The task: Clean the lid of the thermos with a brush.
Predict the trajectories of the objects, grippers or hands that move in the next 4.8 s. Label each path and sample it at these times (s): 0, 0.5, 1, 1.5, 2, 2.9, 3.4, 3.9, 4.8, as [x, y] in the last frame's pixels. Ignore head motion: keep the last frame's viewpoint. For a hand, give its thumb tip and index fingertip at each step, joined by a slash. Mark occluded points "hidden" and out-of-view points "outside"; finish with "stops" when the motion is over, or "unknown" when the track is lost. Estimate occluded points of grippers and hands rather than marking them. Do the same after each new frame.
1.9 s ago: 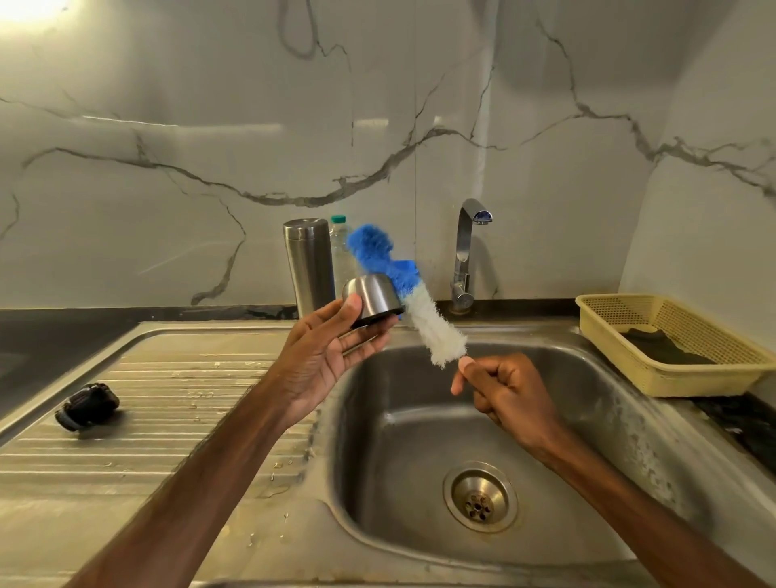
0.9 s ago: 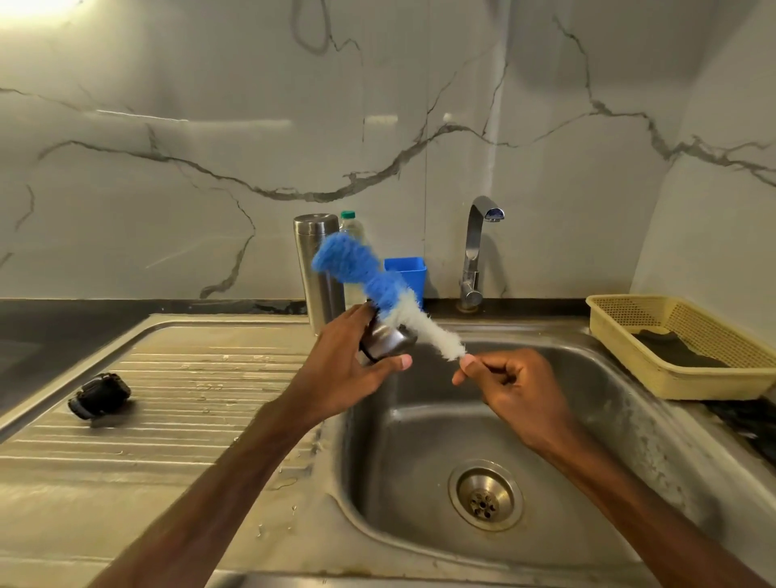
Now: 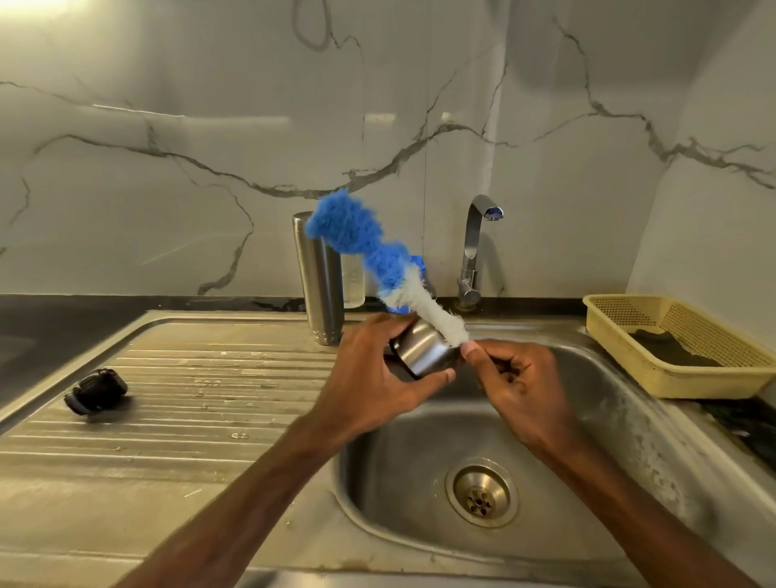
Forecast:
steel thermos cup lid: [422, 348] [419, 343] [395, 341] [409, 331] [412, 350] [362, 336] [194, 363] [215, 379] [321, 346]
blue and white bottle brush: [410, 289] [418, 299] [411, 314] [433, 298] [424, 304] [359, 247] [171, 277] [192, 289] [316, 262]
black thermos stopper: [96, 390] [96, 390] [96, 390] [96, 390] [96, 390] [96, 390] [96, 390] [172, 364] [286, 324]
left hand: [456, 373]/[423, 319] [453, 369]/[426, 323] [429, 349]/[413, 333] [445, 358]/[426, 316] [445, 381]/[431, 343] [392, 369]/[368, 307] [228, 394]/[197, 330] [131, 403]/[107, 372] [294, 343]/[280, 333]
right hand: [469, 346]/[453, 353] [477, 349]/[468, 364] [473, 356]/[463, 362] [484, 347]/[477, 370] [478, 353]/[470, 379] [354, 335]/[369, 321] [182, 359]/[209, 379] [183, 376]/[239, 383] [303, 340]/[335, 357]

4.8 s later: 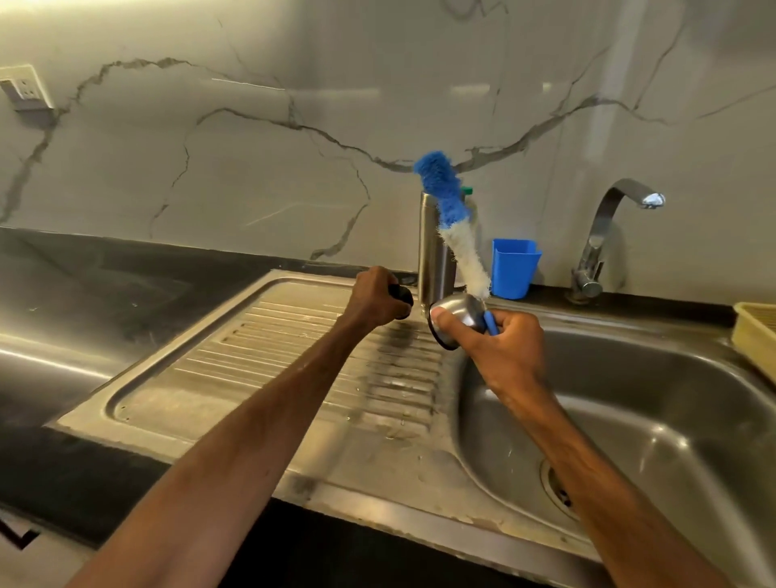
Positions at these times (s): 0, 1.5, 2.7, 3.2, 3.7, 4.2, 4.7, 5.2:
steel thermos cup lid: [456, 320] [483, 319] [439, 282] [346, 290] [359, 295] stops
blue and white bottle brush: [461, 239] [472, 237] [502, 289] [398, 286] [406, 284] [411, 285] [461, 246] [607, 146]
left hand: [408, 314]/[395, 303] [495, 357]/[475, 280] [456, 290]/[445, 263] [369, 291]/[345, 280] [373, 302]/[355, 285] [376, 306]/[337, 281] [395, 267]/[374, 241] [510, 301]/[510, 283]
right hand: [441, 313]/[466, 333] [465, 318]/[491, 333] [571, 332]/[549, 359] [448, 318]/[444, 348] [456, 315]/[457, 347] [467, 316]/[459, 348] [546, 282]/[538, 281] [692, 115]/[669, 115]

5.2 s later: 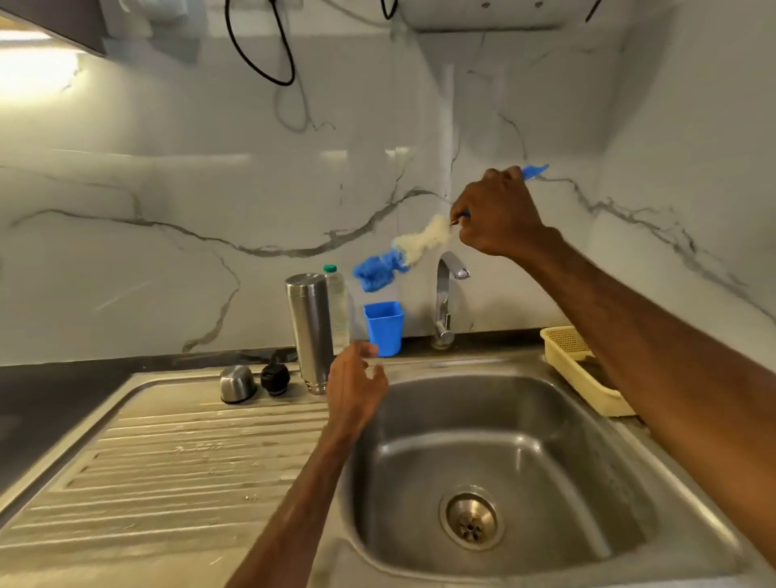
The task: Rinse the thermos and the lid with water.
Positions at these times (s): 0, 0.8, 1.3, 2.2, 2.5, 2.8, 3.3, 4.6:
blue and white bottle brush: [418, 242] [406, 262] [392, 291] stops
steel thermos body: [312, 331] [312, 331] [312, 331] [312, 331] [312, 331] [303, 330] [404, 339] [422, 414]
left hand: [379, 369]/[376, 352] [367, 380]/[369, 362] [368, 380]/[371, 362] [292, 327]/[294, 324] [269, 338]/[265, 332] [280, 341]/[270, 335] [370, 359]/[335, 341] [436, 387]/[408, 363]
right hand: [467, 218]/[455, 216] [429, 226]/[429, 229] [402, 253]/[399, 258] [316, 315]/[343, 294] [279, 334]/[327, 307] [287, 333]/[322, 304] [403, 334]/[432, 317] [396, 435]/[416, 384]

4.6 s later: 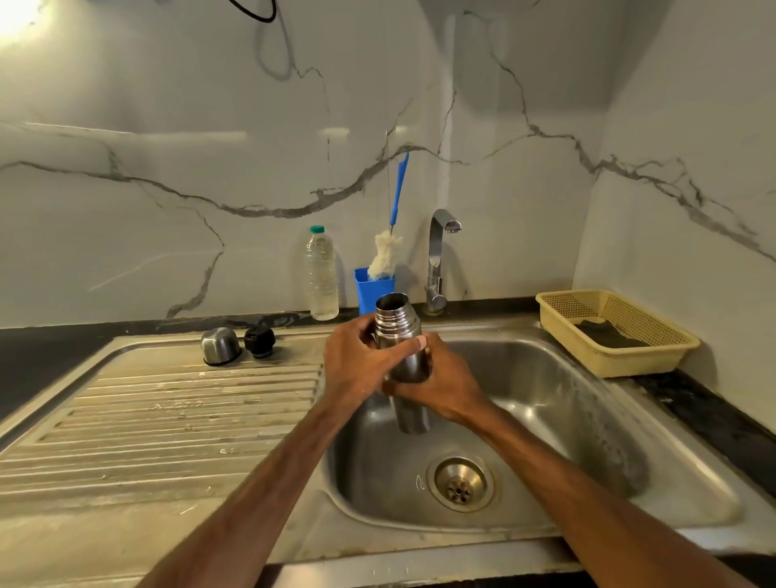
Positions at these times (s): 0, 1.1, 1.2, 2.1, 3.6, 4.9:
steel thermos body: [404, 363] [469, 370] [468, 372] [469, 377] [473, 386] [510, 403]
left hand: [422, 340]/[394, 318] [437, 302]/[451, 279] [436, 302]/[451, 279] [394, 311]/[426, 286] [430, 401]/[423, 373] [439, 415]/[434, 388]
right hand: [379, 390]/[403, 341] [437, 372]/[457, 344] [436, 373]/[456, 344] [434, 381]/[455, 351] [447, 391]/[468, 367] [466, 373]/[470, 384]

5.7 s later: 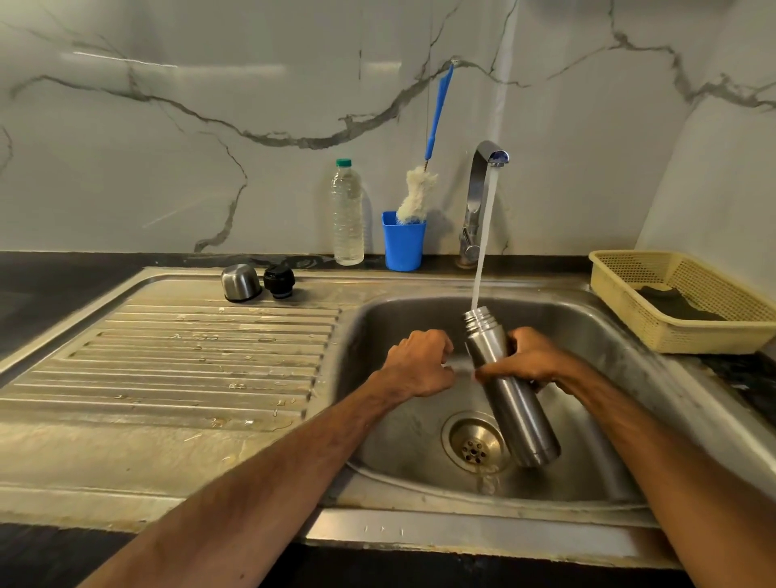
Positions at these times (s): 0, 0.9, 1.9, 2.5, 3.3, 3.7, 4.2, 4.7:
steel thermos body: [509, 388] [504, 346] [509, 378] [540, 360] [483, 375] [489, 343] [492, 340] [496, 347]
right hand: [476, 376]/[501, 344] [475, 347]/[499, 315] [477, 363]/[502, 333] [527, 313]/[514, 332] [458, 350]/[476, 296] [462, 332]/[490, 284] [463, 331]/[488, 283] [464, 340]/[488, 288]

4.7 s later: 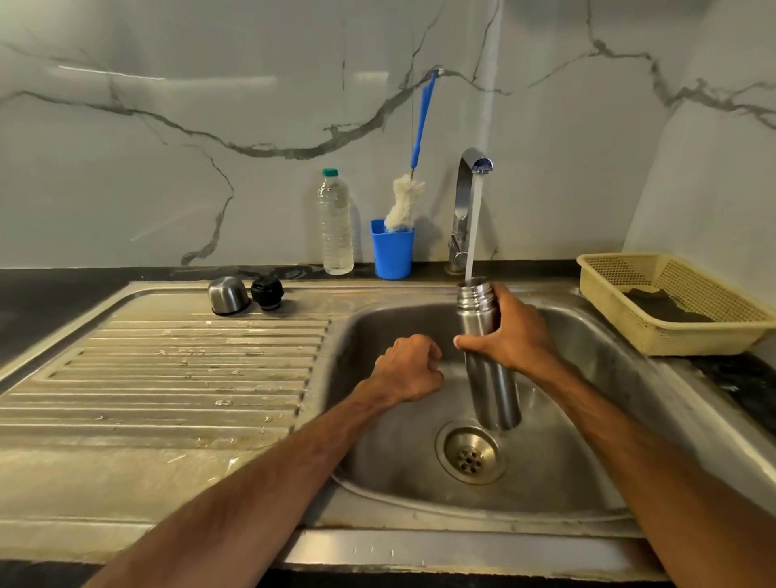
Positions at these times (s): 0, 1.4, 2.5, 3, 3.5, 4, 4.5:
steel thermos body: [487, 354] [485, 355] [458, 360] [461, 338] [466, 337] [470, 362] [480, 318]
left hand: [438, 377]/[439, 357] [478, 325]/[479, 352] [434, 331]/[441, 366] [426, 328]/[434, 359] [427, 330]/[437, 359] [440, 319]/[447, 360] [423, 287]/[453, 336]
right hand: [455, 348]/[477, 295] [494, 310]/[508, 325] [438, 326]/[475, 270] [436, 316]/[470, 256] [441, 317]/[476, 257] [479, 327]/[491, 345] [490, 309]/[473, 346]

